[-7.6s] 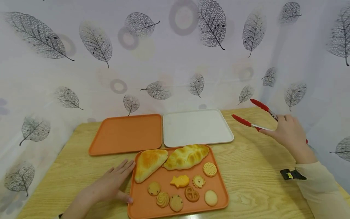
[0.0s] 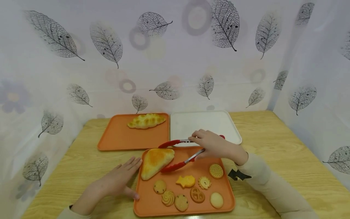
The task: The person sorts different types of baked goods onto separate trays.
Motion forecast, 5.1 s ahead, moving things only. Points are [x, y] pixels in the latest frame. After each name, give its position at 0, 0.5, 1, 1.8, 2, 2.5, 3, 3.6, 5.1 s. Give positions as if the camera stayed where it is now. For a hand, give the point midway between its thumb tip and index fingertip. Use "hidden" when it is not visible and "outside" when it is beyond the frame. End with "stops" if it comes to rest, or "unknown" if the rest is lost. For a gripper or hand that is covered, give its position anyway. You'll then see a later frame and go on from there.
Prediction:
red-tipped metal tongs: [191, 150] [190, 149] [195, 145] [189, 131] [182, 129] [163, 132] [153, 135] [152, 135] [227, 137]
triangular bread: [156, 161] [156, 162] [160, 157] [153, 137] [147, 136] [129, 138] [124, 139] stops
right hand: [191, 150] [191, 150] [195, 146] [189, 132] [182, 130] [162, 134] [153, 138] [151, 137] [228, 139]

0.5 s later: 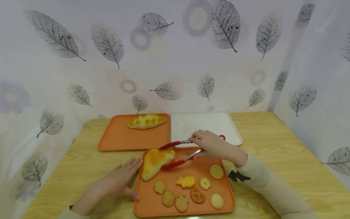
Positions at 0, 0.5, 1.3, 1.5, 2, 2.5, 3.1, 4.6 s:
red-tipped metal tongs: [191, 150] [196, 146] [189, 131] [183, 129] [163, 133] [153, 135] [152, 135] [228, 137]
triangular bread: [156, 162] [160, 158] [154, 137] [148, 136] [130, 138] [125, 139] stops
right hand: [191, 150] [196, 146] [189, 132] [182, 130] [163, 135] [153, 138] [152, 137] [228, 140]

